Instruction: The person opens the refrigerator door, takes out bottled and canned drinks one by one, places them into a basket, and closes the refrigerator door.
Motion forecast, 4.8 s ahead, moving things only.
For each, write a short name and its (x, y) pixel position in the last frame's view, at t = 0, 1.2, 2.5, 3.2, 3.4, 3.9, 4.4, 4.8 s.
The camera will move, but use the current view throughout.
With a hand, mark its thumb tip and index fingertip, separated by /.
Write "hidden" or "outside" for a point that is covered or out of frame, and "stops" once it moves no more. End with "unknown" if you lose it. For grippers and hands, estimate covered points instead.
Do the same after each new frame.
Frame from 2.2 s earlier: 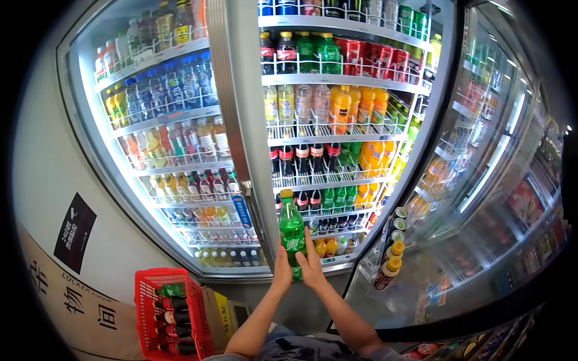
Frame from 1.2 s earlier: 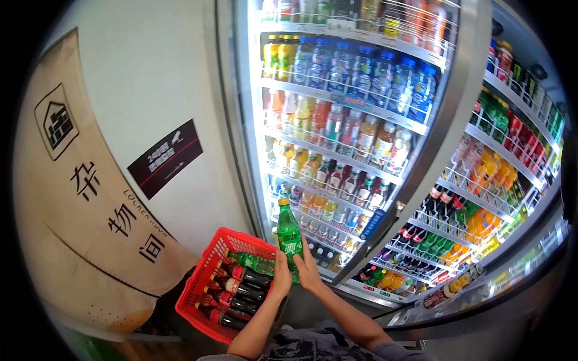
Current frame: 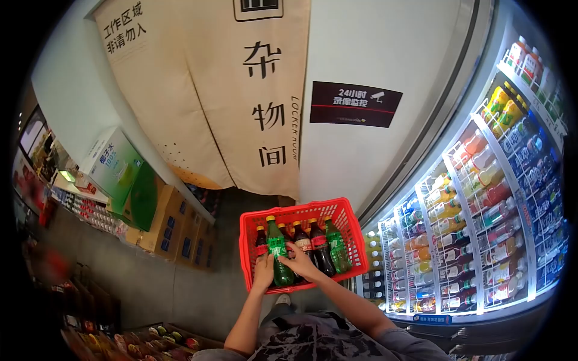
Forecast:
green Sprite bottle: (279, 252) (262, 251) (264, 259) stops
left hand: (271, 256)/(273, 256) (262, 250)/(262, 242) (417, 354)/(424, 351) (425, 344)/(430, 343) (419, 345)/(422, 346) (415, 341)/(420, 341) outside outside
right hand: (279, 258)/(286, 244) (266, 254)/(272, 247) outside (456, 348)/(443, 350) (455, 348)/(443, 351) outside outside outside

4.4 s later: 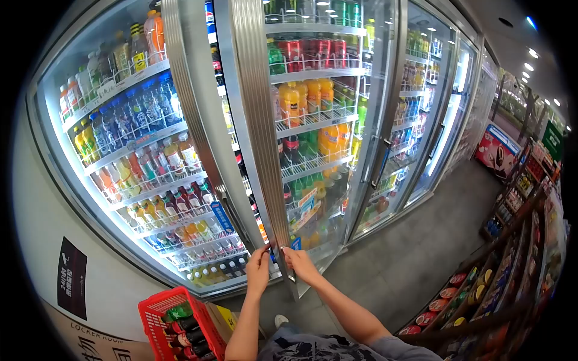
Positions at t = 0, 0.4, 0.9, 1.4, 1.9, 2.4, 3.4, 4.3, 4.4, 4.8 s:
glass refrigerator door: (321, 153) (337, 182) (428, 178) (468, 163) stops
orange Fanta bottle: hidden hidden hidden hidden (327, 139) (327, 139) (331, 137) (331, 138) (330, 141) (323, 156)
left hand: (266, 252)/(267, 246) (311, 281)/(318, 277) (392, 304)/(402, 297) (364, 249)/(369, 239) (319, 182)/(323, 179) (319, 151)/(323, 150) (326, 142)/(327, 137) (331, 146)/(325, 137) (328, 146)/(325, 140) (317, 151)/(318, 151)
right hand: (286, 248)/(290, 261) (348, 281)/(359, 276) (376, 281)/(376, 273) (384, 239)/(383, 232) (344, 177)/(342, 174) (344, 154)/(339, 153) (340, 131)/(339, 132) (341, 137)/(339, 138) (339, 143)/(338, 142) (322, 165)/(331, 153)

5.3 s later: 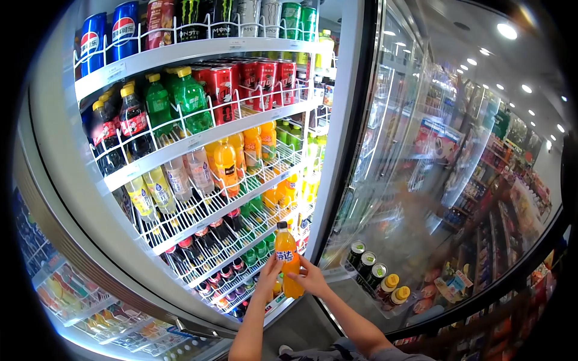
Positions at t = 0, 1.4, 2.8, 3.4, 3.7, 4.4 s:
orange Fanta bottle: (288, 260) outside hidden hidden hidden hidden
left hand: (278, 260)/(277, 252) outside unknown
right hand: (289, 274)/(296, 255) outside unknown

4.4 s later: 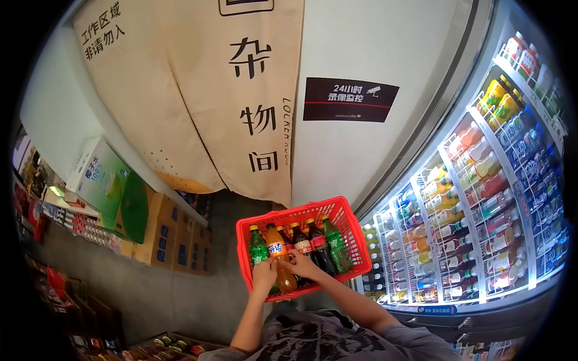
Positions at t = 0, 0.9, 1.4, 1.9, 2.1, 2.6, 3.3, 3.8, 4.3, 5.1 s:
glass refrigerator door: (474, 347) (474, 347) (474, 347) hidden hidden hidden hidden outside hidden hidden
left hand: (275, 262)/(274, 258) (373, 268)/(378, 263) (435, 333)/(440, 330) (439, 342)/(452, 329) (435, 343)/(446, 333) (425, 335)/(433, 330) outside outside outside outside
right hand: (282, 263)/(289, 251) (391, 281)/(392, 271) (446, 349)/(453, 342) (451, 346)/(451, 341) (458, 337)/(452, 335) (458, 339)/(448, 344) outside outside unknown

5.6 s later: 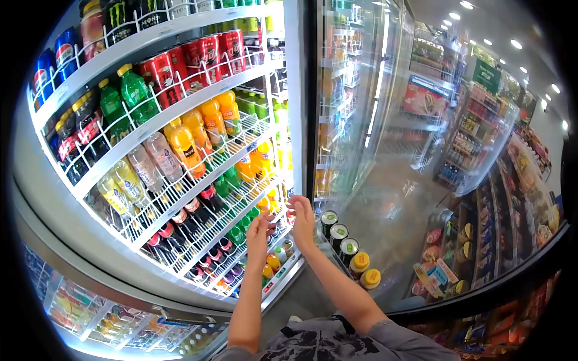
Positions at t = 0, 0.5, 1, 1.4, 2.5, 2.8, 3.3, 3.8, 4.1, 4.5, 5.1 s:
orange Fanta bottle: (262, 162) (262, 162) (266, 154) (265, 158) (271, 201) (277, 215) (307, 263) (258, 338) outside outside outside
left hand: (265, 220)/(269, 213) (259, 176)/(262, 171) (256, 151)/(256, 150) (259, 156)/(258, 152) (275, 211)/(269, 197) (279, 227)/(276, 216) (313, 278)/(302, 262) (270, 346)/(255, 334) outside/(234, 360) outside outside
right hand: (298, 202)/(292, 198) (289, 171)/(281, 168) (271, 137)/(270, 135) (261, 155)/(270, 140) (275, 181)/(277, 178) (284, 226)/(284, 216) (318, 275)/(314, 256) (274, 344)/(264, 327) outside/(237, 349) outside/(195, 360) outside

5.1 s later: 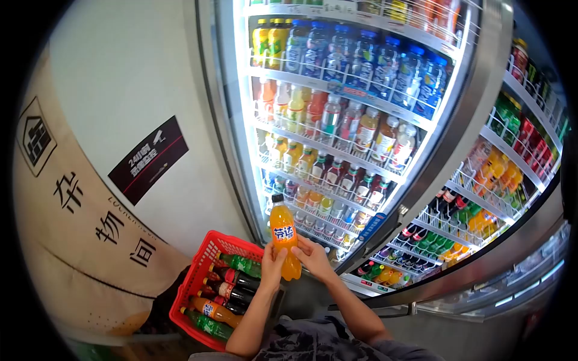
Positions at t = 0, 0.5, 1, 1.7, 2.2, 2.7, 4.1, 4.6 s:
glass refrigerator door: (497, 266) (497, 266) (497, 266) (497, 266) (497, 266) (497, 266) (513, 211) (503, 208)
orange Fanta bottle: (284, 237) (235, 253) (225, 287) (227, 298) stops
left hand: (284, 249)/(280, 240) (238, 260)/(233, 256) (228, 293)/(219, 293) (230, 305)/(220, 305) (214, 298)/(210, 295) (233, 264)/(232, 257) (385, 247)/(387, 240) (373, 248)/(377, 243)
right hand: (293, 249)/(294, 234) (244, 256)/(239, 245) (228, 288)/(226, 280) (228, 300)/(228, 292) (227, 296)/(223, 285) (252, 258)/(249, 249) (410, 237)/(408, 236) (416, 222)/(408, 238)

